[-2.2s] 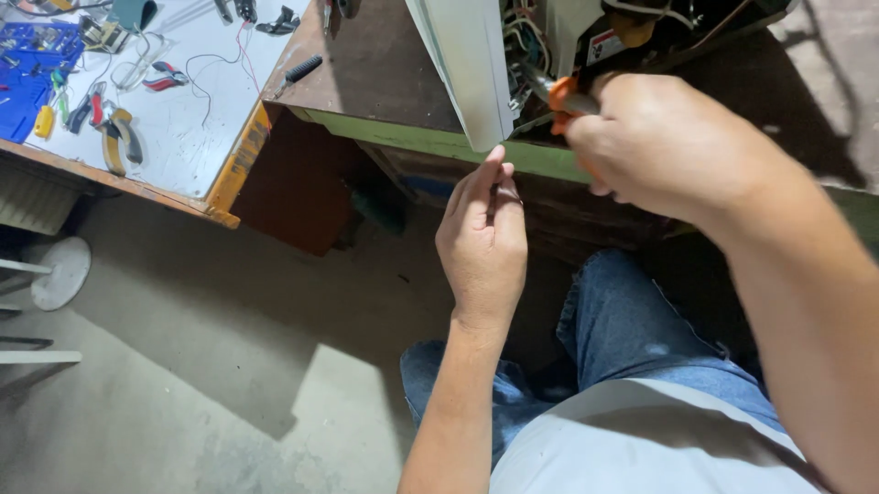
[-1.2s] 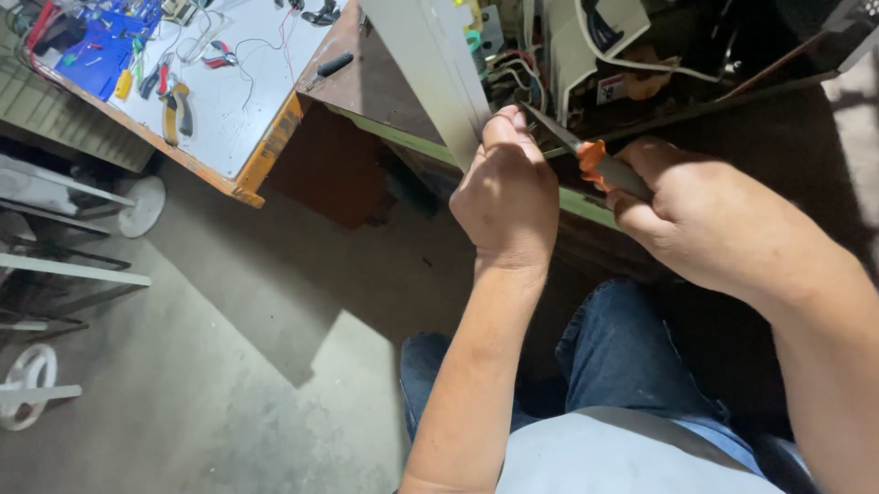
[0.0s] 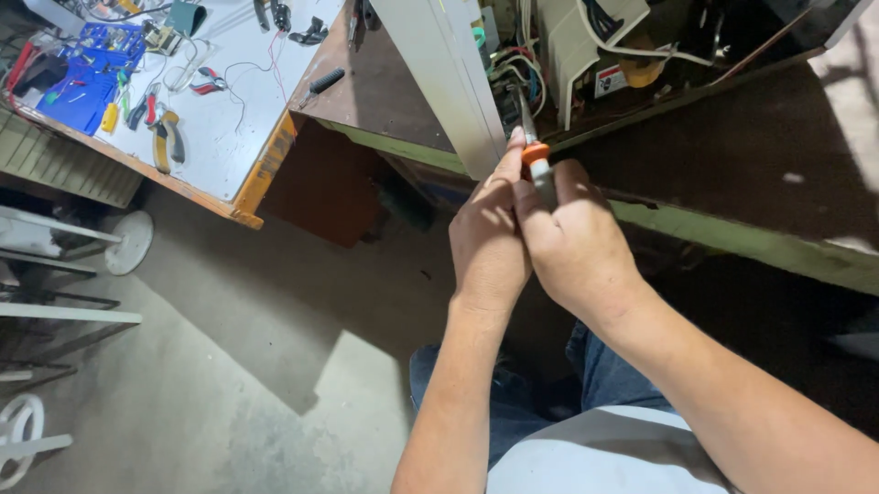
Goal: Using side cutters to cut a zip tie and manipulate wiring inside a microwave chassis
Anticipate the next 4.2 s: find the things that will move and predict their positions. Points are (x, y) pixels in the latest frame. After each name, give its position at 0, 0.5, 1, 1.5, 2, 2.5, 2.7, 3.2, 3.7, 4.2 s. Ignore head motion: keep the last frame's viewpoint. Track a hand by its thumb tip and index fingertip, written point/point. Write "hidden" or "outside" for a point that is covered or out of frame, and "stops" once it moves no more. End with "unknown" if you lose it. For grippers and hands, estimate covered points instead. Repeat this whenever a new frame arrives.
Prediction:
left hand: (534, 186)/(521, 130) (521, 195)/(512, 137) (518, 196)/(511, 137) (533, 195)/(520, 135) (513, 200)/(509, 144) (522, 199)/(513, 147) (526, 201)/(515, 153) (528, 201)/(519, 150) (529, 201)/(519, 148) (537, 200)/(527, 146)
right hand: (523, 187)/(541, 197) (504, 194)/(527, 211) (502, 191)/(530, 208) (509, 192)/(542, 198) (503, 199)/(531, 200) (511, 203)/(537, 217) (524, 202)/(540, 229) (531, 201)/(538, 212) (536, 197)/(552, 212) (554, 203)/(552, 198)

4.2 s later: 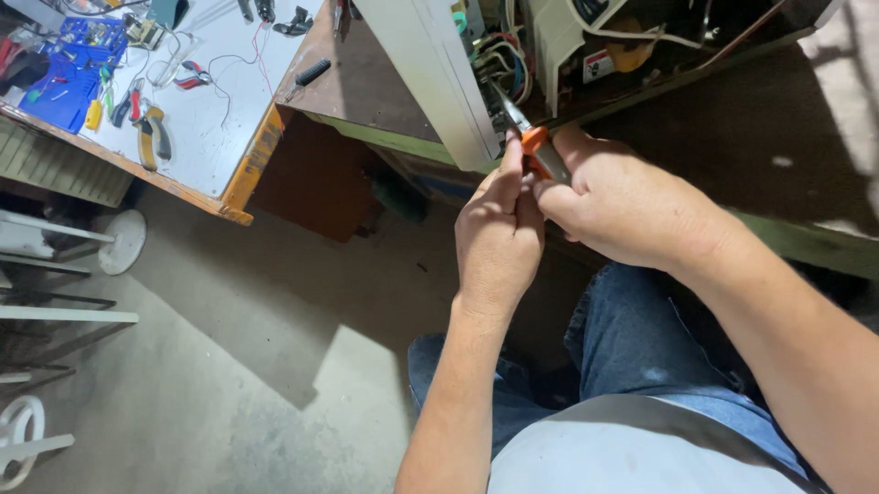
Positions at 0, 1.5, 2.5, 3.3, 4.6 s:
orange and grey needle-nose pliers: (534, 140) (557, 170) (582, 168) (562, 172) (565, 174)
left hand: (530, 188)/(519, 132) (532, 195)/(522, 161) (499, 116)/(485, 105) (496, 97)/(501, 97) (498, 105)/(499, 95)
right hand: (546, 190)/(545, 185) (575, 204)/(579, 214) (605, 200)/(586, 215) (584, 221)/(596, 238) (585, 223)/(606, 240)

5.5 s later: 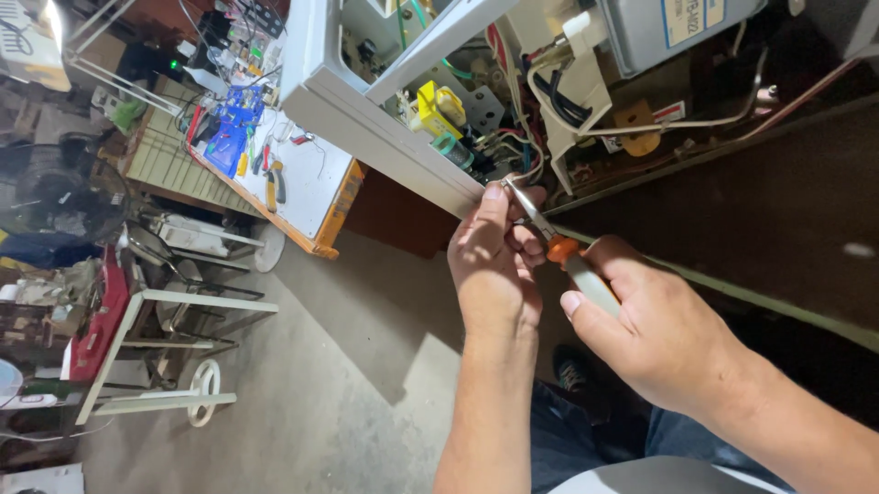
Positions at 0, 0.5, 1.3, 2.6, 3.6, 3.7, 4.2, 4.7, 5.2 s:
orange and grey needle-nose pliers: (562, 250) (528, 229) (517, 217) (564, 245) (591, 248) (590, 253) (590, 247) (524, 229) (522, 229)
bunch of white, red and blue wires: (516, 156) (507, 152) (501, 150) (504, 156) (507, 158) (507, 160) (508, 158) (501, 155) (498, 155)
left hand: (499, 192)/(519, 191) (509, 216)/(499, 183) (462, 213)/(428, 178) (514, 267)/(519, 248) (503, 204)/(517, 209) (503, 204)/(514, 217) (506, 199)/(520, 209) (499, 233)/(495, 207) (501, 240)/(497, 211)
right hand: (567, 304)/(571, 280) (534, 280)/(548, 262) (540, 281)/(546, 262) (572, 291)/(618, 319) (610, 303)/(598, 291) (610, 306)/(605, 300) (618, 300)/(603, 287) (531, 276)/(543, 266) (528, 280)/(545, 269)

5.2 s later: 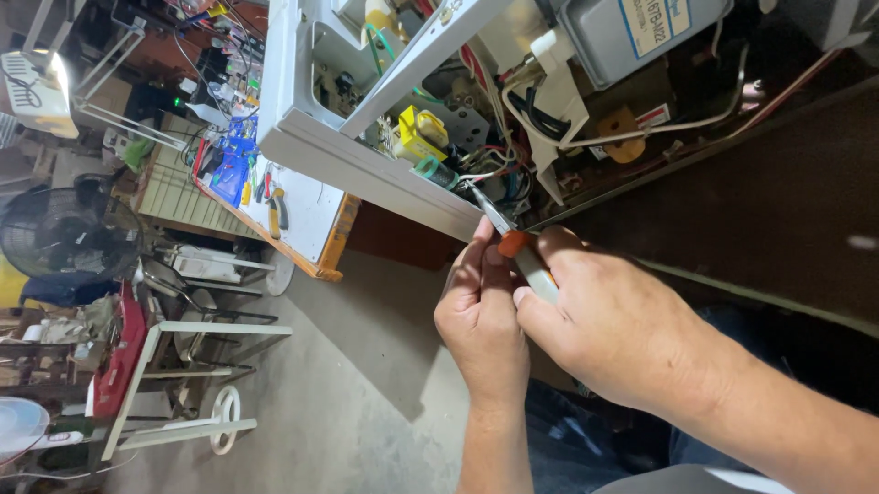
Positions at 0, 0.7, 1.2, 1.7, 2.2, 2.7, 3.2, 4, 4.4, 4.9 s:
orange and grey needle-nose pliers: (512, 243) (507, 237) (591, 252) (560, 252) (584, 254) (582, 257) (569, 248) (584, 258) (583, 253) (585, 245)
left hand: (493, 254)/(488, 225) (462, 242)/(425, 209) (471, 271)/(452, 249) (508, 269)/(511, 248) (530, 230)/(502, 200) (525, 227)/(514, 214) (523, 244)/(502, 216) (493, 222)/(514, 232) (486, 222)/(508, 229) (490, 223)/(513, 235)
right hand: (521, 294)/(539, 281) (536, 291)/(550, 288) (603, 310)/(649, 332) (577, 307)/(601, 320) (599, 308)/(592, 326) (600, 310)/(646, 328) (590, 295)/(622, 308) (620, 308)/(607, 292) (625, 293)/(616, 273) (625, 289)/(609, 254)

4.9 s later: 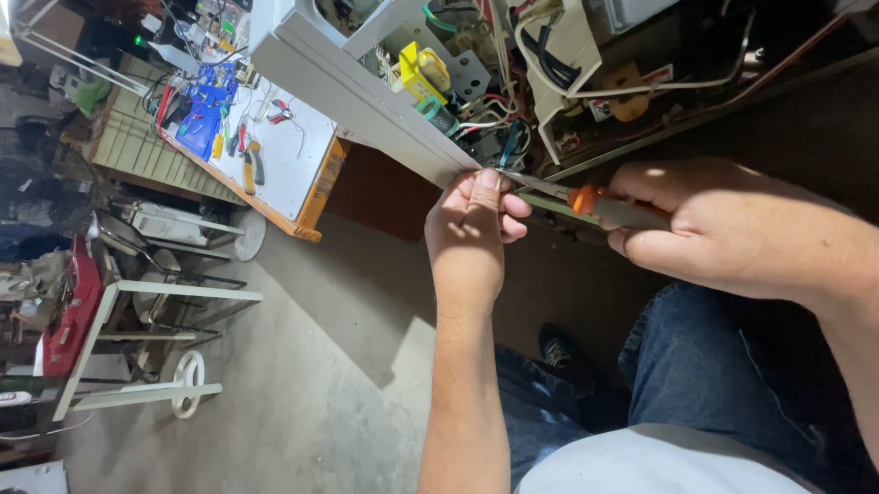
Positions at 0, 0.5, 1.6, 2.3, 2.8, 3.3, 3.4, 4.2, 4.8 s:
orange and grey needle-nose pliers: (584, 200) (519, 197) (510, 182) (573, 223) (552, 209) (551, 211) (549, 210) (535, 199) (528, 195)
left hand: (489, 174)/(511, 188) (492, 201)/(490, 170) (443, 208)/(449, 182) (473, 231)/(473, 203) (486, 240)/(486, 218) stops
right hand: (620, 244)/(605, 211) (524, 236)/(535, 239) (536, 241)/(541, 238) (587, 271)/(618, 293) (572, 259)/(589, 251) (574, 261)/(607, 274) (571, 260)/(612, 279) (552, 241)/(567, 235) (544, 239)/(560, 215)

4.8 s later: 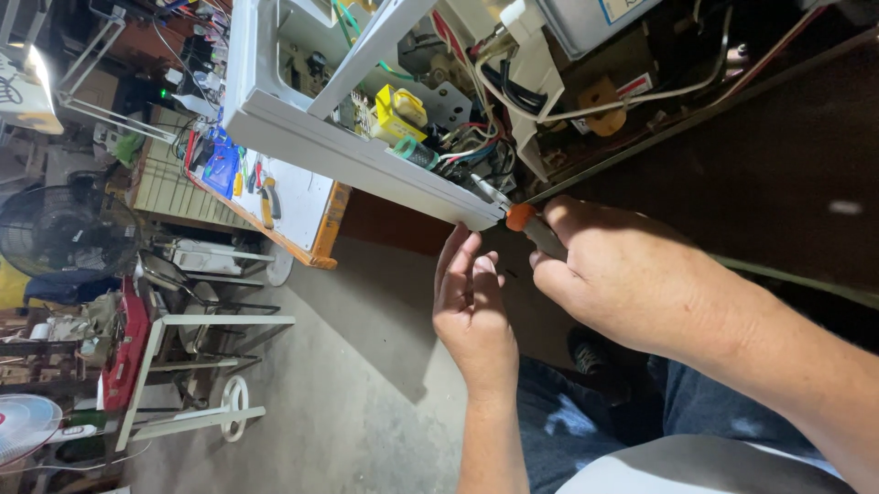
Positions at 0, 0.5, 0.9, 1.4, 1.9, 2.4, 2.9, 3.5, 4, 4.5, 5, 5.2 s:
orange and grey needle-nose pliers: (519, 217) (515, 211) (525, 216) (548, 228) (558, 231) (501, 221) (488, 219) (543, 253) (490, 220) (507, 206) (486, 223) (488, 221)
left hand: (479, 262)/(479, 238) (460, 257)/(450, 231) (466, 269)/(458, 243) (471, 303)/(466, 270) (485, 296)/(481, 265) (497, 262)/(482, 218) (479, 268)/(476, 213) (502, 287)/(497, 242) (490, 272)/(476, 217) (497, 262)/(486, 206) (491, 272)/(471, 213) (490, 271)/(469, 211)
right hand: (537, 261)/(555, 232) (540, 258)/(556, 236) (545, 260)/(564, 247) (567, 276)/(577, 251) (575, 278)/(615, 293) (512, 267)/(536, 268) (483, 269)/(506, 258) (560, 304)/(596, 307) (494, 273)/(511, 258) (486, 257)/(514, 255) (490, 268)/(512, 253) (489, 269)/(510, 252)

